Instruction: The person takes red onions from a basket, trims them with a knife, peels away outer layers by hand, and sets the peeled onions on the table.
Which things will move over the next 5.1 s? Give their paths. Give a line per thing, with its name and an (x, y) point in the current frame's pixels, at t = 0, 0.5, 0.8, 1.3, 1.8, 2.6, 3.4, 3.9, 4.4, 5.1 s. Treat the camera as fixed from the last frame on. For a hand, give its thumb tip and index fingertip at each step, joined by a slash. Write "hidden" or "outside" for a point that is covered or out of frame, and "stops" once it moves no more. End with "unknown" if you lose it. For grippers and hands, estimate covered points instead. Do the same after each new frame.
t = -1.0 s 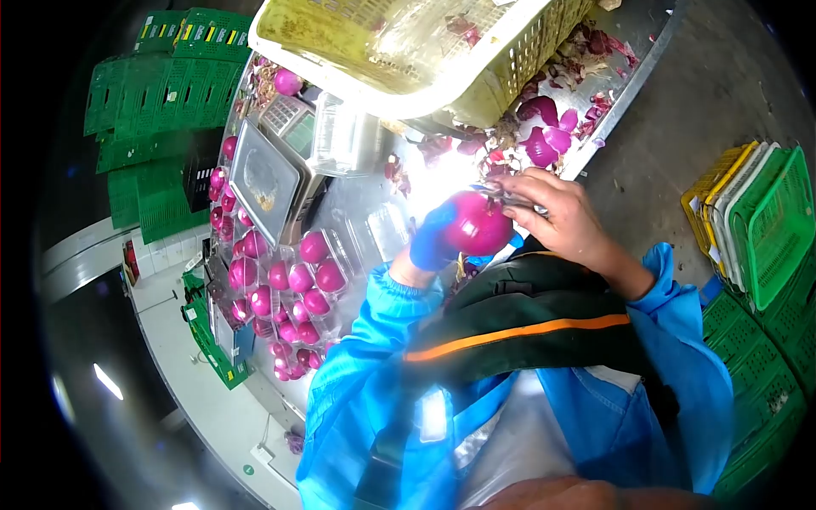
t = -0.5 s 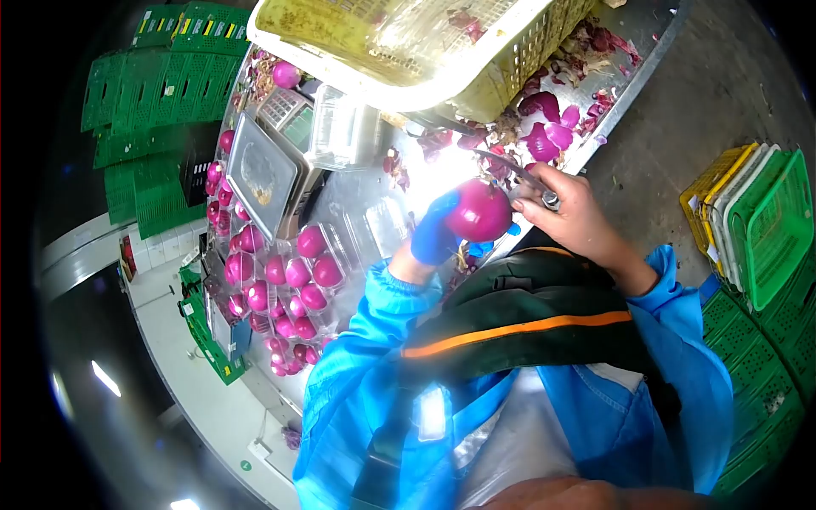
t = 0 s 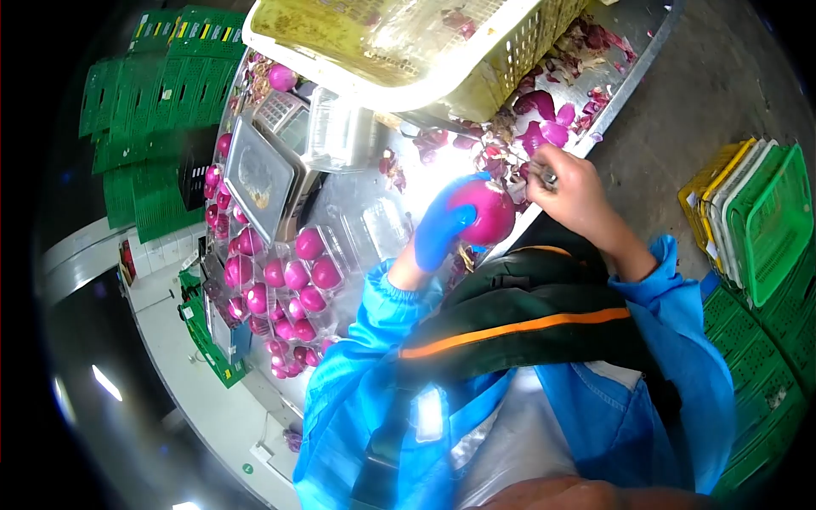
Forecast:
red onion: (483, 213) (488, 197) (476, 211) (464, 219) (384, 239) (372, 217) stops
small metal knife: (525, 163) (526, 182) (497, 216) (508, 202) (470, 205) hidden hidden (513, 196) (440, 210) (453, 199)
dark red onion: hidden hidden hidden hidden outside outside outside (247, 84) (412, 225) (425, 214)
left hand: (470, 205)/(481, 177) (504, 235)/(468, 157) (483, 234)/(469, 178) (481, 250)/(450, 187) (412, 249)/(359, 217) outside outside (173, 112)/(270, 37) (381, 236)/(410, 195) (400, 226)/(422, 187)
right hand: (530, 177)/(536, 163) (526, 197)/(512, 197) (525, 218)/(517, 202) (496, 221)/(494, 181) (469, 233)/(473, 212) (540, 149)/(536, 136) (564, 138)/(566, 125) (527, 197)/(519, 177) (470, 217)/(457, 197) (456, 238)/(455, 182)

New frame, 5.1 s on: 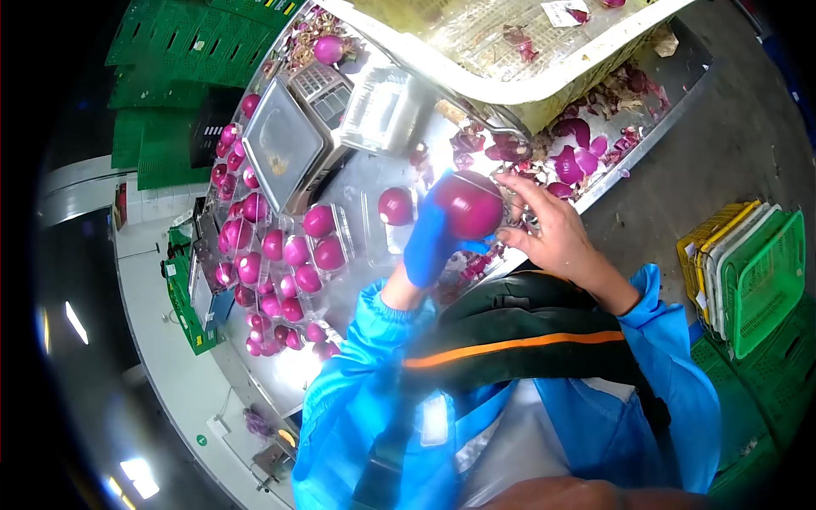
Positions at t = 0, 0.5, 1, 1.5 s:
small metal knife: (500, 198) (497, 221) (507, 214) (499, 211)
dark red onion: (468, 207) (461, 223) (469, 228) (474, 219)
left hand: (450, 211)/(466, 181) (462, 248)/(456, 197) (488, 254)/(456, 194) (494, 248)/(456, 183)
right hand: (497, 234)/(503, 182) (517, 233)/(514, 208) (521, 230)/(517, 200) (522, 224)/(513, 195)

